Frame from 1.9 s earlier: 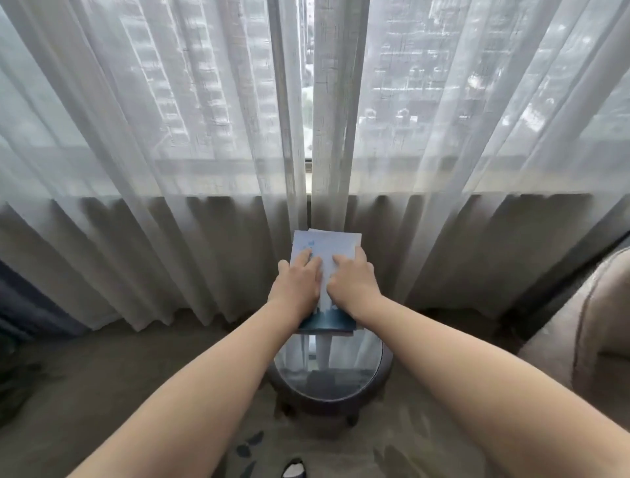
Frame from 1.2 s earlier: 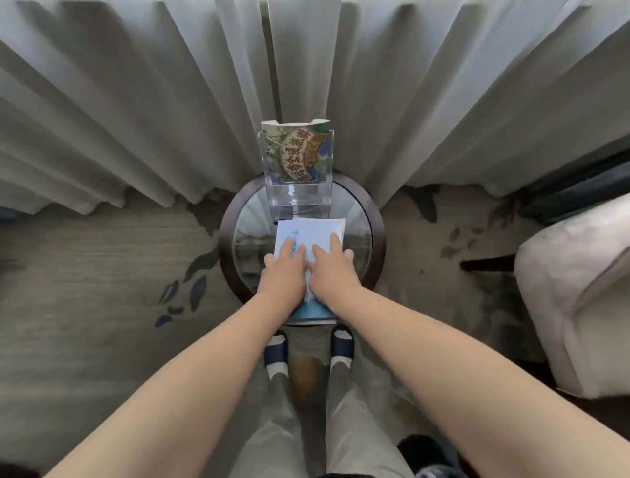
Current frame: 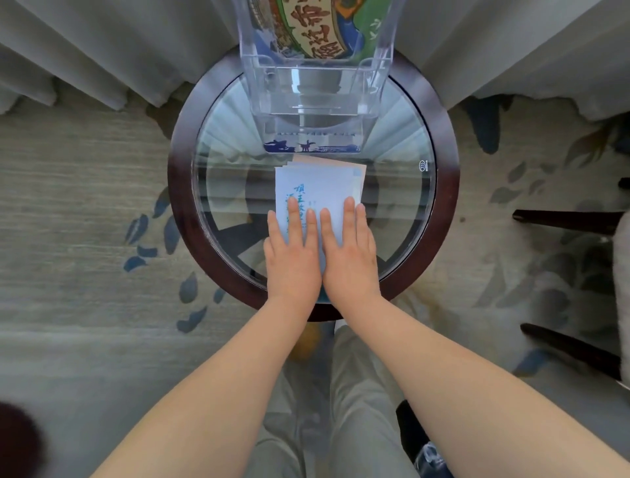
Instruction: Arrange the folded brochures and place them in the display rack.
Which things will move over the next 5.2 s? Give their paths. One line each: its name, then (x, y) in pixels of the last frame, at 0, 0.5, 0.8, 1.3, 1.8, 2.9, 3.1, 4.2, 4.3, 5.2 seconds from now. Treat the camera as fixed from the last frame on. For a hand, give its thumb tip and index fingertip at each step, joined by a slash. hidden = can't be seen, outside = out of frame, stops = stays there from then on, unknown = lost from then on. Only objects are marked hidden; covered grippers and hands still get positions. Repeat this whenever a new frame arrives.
white brochures with teal skyline: (318, 232) (315, 236) (336, 244) (334, 123) outside outside (315, 39) (327, 5) stops
brochures with horse statue cover: (321, 227) (321, 227) (321, 227) (321, 227) (321, 227) (321, 227) (321, 227) (321, 227) (321, 227) (337, 198)
left hand: (313, 249)/(306, 207) (297, 222)/(269, 187) (313, 229)/(313, 213) (284, 87)/(283, 32) unknown
right hand: (326, 248)/(330, 208) (329, 265)/(334, 209) (346, 254)/(364, 194) (427, 26)/outside unknown

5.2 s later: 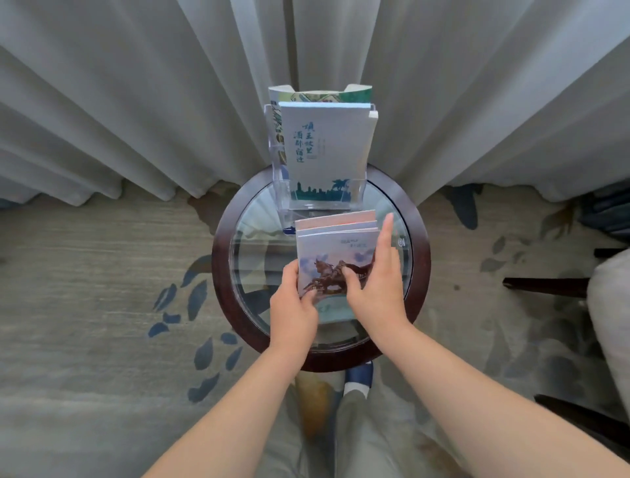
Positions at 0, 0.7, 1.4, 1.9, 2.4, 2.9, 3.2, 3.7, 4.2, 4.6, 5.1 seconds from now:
brochures with horse statue cover: (335, 266) (329, 269) (322, 161) (322, 177) (325, 173) (325, 166) (323, 169) (320, 202) (322, 218) (314, 212) (322, 196)
left hand: (311, 293)/(311, 261) (302, 287)/(317, 258) (294, 163)/(307, 139) (294, 192)/(310, 162) (289, 177)/(305, 156) (287, 168)/(309, 139) (293, 171)/(309, 139) (298, 212)/(312, 198) (294, 229)/(306, 211) (287, 225)/(299, 208) (305, 235)/(315, 175)
right hand: (348, 268)/(396, 218) (354, 288)/(337, 261) (354, 189)/(327, 155) (348, 194)/(327, 167) (358, 184)/(331, 155) (352, 173)/(328, 141) (342, 175)/(325, 144) (359, 206)/(345, 192) (366, 226)/(350, 214) (358, 213)/(343, 203) (352, 218)/(347, 163)

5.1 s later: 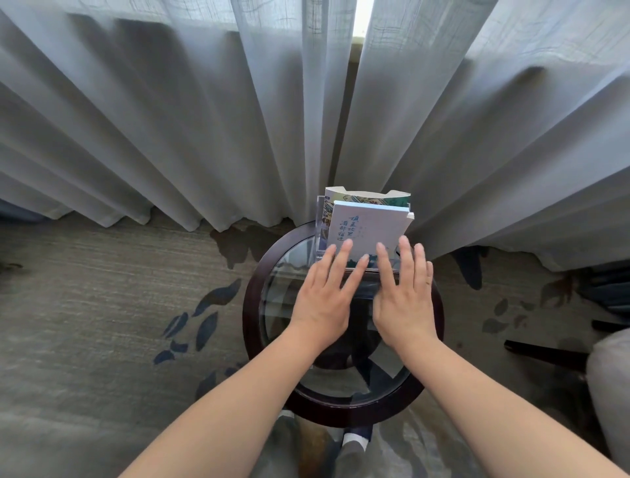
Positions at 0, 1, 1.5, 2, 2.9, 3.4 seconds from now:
brochures with horse statue cover: (366, 277) (386, 253) stops
left hand: (342, 302)/(358, 254) (322, 314)/(321, 271) (337, 298)/(333, 253) (342, 296)/(338, 251) (344, 296)/(340, 253) (343, 308)/(341, 255)
right hand: (386, 293)/(386, 247) (386, 323)/(387, 279) (387, 299)/(392, 260) (384, 287)/(396, 249) (381, 299)/(394, 260) (381, 311)/(395, 260)

